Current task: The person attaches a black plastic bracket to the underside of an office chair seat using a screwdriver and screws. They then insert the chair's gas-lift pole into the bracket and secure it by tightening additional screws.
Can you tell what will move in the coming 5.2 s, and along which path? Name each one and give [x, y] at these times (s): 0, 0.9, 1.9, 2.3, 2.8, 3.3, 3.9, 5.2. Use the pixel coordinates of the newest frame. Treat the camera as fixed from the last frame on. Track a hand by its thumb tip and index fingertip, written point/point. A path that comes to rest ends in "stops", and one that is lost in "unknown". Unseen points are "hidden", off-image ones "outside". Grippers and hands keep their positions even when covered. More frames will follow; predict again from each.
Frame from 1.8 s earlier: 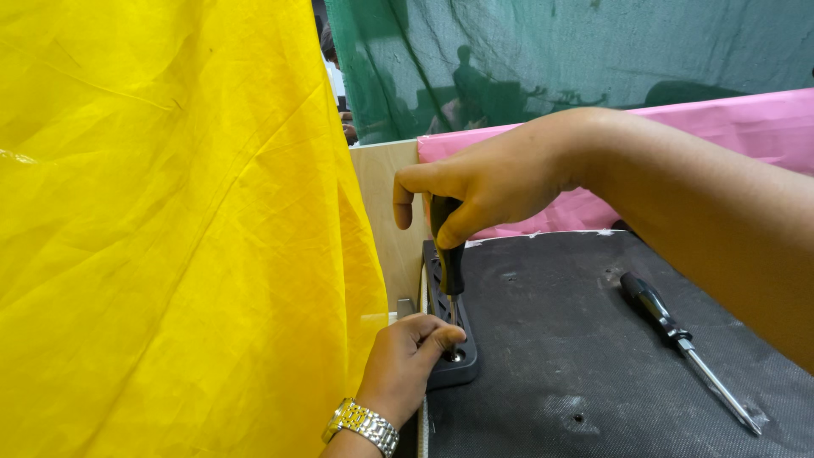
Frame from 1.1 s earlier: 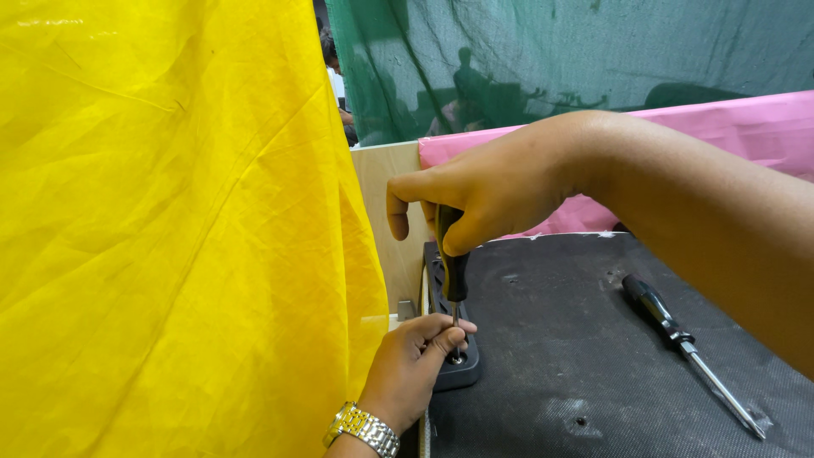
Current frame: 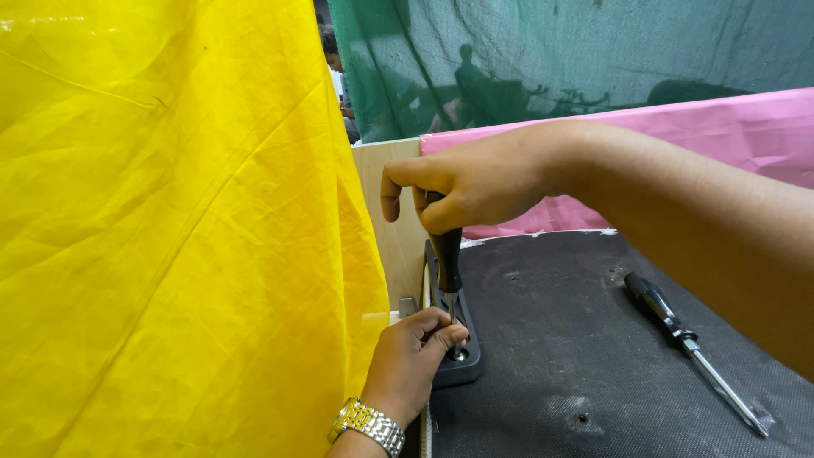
left hand: [463, 328]/[457, 338] [474, 334]/[453, 346] [466, 333]/[455, 342] [466, 329]/[452, 340] [457, 326]/[465, 333] [472, 336]/[452, 346] [438, 314]/[450, 327] [453, 337]/[431, 346]
right hand: [438, 225]/[408, 214] [435, 241]/[385, 233] [448, 241]/[401, 216] [427, 234]/[409, 224] [432, 243]/[392, 218] [436, 254]/[381, 238] [446, 244]/[393, 240] [426, 251]/[391, 231]

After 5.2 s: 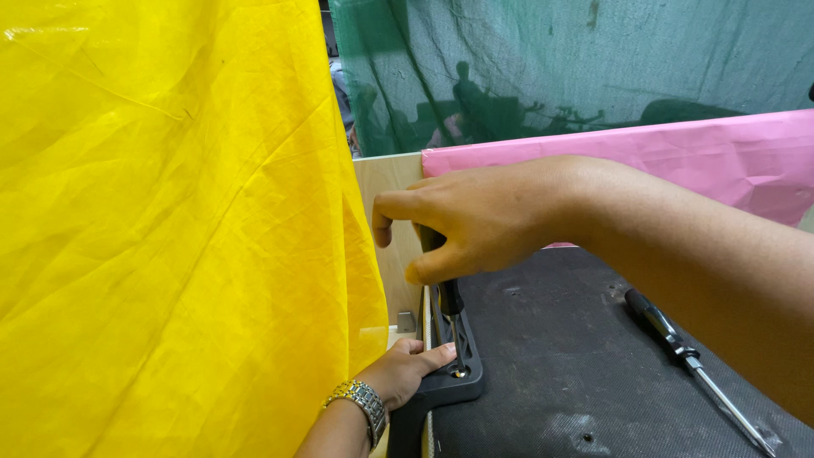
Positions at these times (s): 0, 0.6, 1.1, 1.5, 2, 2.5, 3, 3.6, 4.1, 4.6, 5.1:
small silver screw: [459, 373] [462, 373] [461, 372] [461, 372] [458, 370] [460, 371] [462, 372] [462, 383] [464, 389] [461, 387] [469, 391]
left hand: [452, 346]/[430, 355] [452, 346]/[428, 357] [450, 346]/[429, 354] [451, 346]/[428, 355] [448, 341]/[427, 350] [445, 338]/[440, 355] [444, 332]/[427, 342] [443, 331]/[440, 356] [436, 329]/[431, 348] [438, 328]/[435, 347] [449, 334]/[421, 339]
right hand: [429, 262]/[395, 241] [419, 262]/[418, 231] [449, 272]/[403, 250] [447, 252]/[420, 229] [438, 238]/[413, 217] [411, 236]/[394, 223] [430, 233]/[422, 213] [432, 252]/[413, 223] [448, 261]/[404, 230] [437, 247]/[409, 217] [420, 246]/[401, 211]

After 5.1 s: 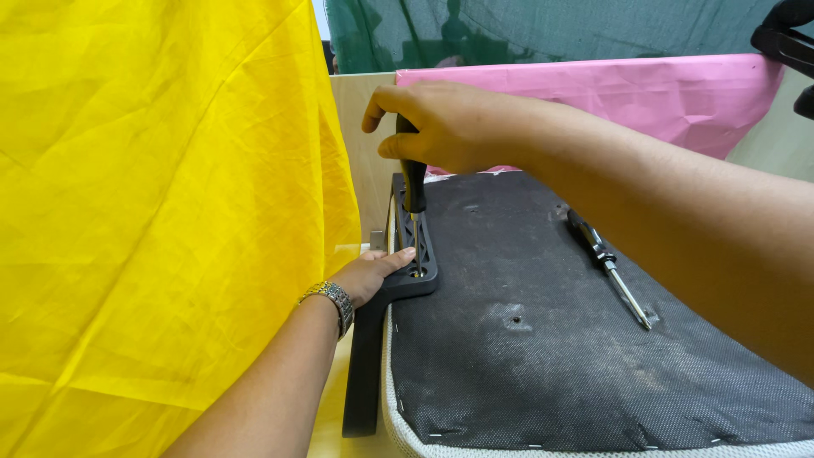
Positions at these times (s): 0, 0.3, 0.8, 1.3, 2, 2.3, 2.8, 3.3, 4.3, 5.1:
black and yellow handled screwdriver: [413, 192] [407, 201] [404, 198] [399, 195] [403, 195] [404, 193] [415, 187] [406, 190] [399, 194] [454, 253]
right hand: [382, 153]/[369, 126] [383, 170]/[356, 136] [394, 161]/[364, 140] [387, 157]/[356, 126] [376, 158]/[356, 137] [385, 155]/[359, 129] [376, 131]/[391, 113] [370, 154]/[368, 117] [402, 157]/[362, 143] [445, 269]/[440, 252]

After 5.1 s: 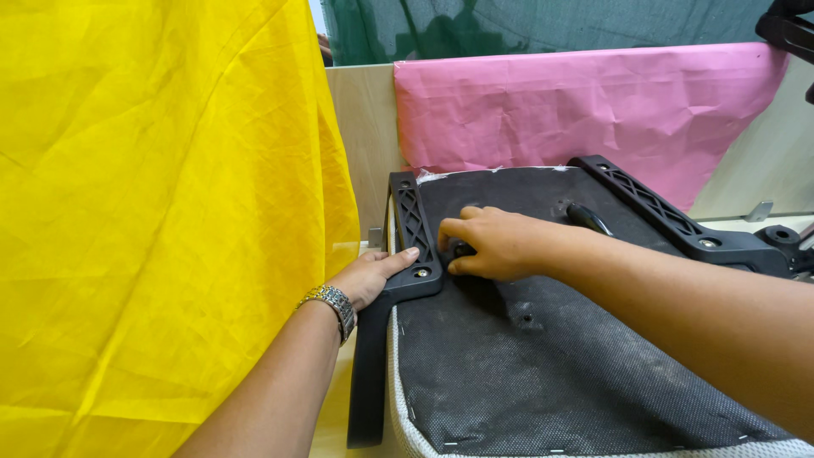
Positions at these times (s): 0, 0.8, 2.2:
black and yellow handled screwdriver: [462, 251] [505, 262] hidden
left hand: [416, 249]/[397, 262] [407, 257]/[401, 262] [409, 246]/[413, 262]
right hand: [452, 267]/[446, 249] [431, 271]/[421, 268] [431, 267]/[434, 255]

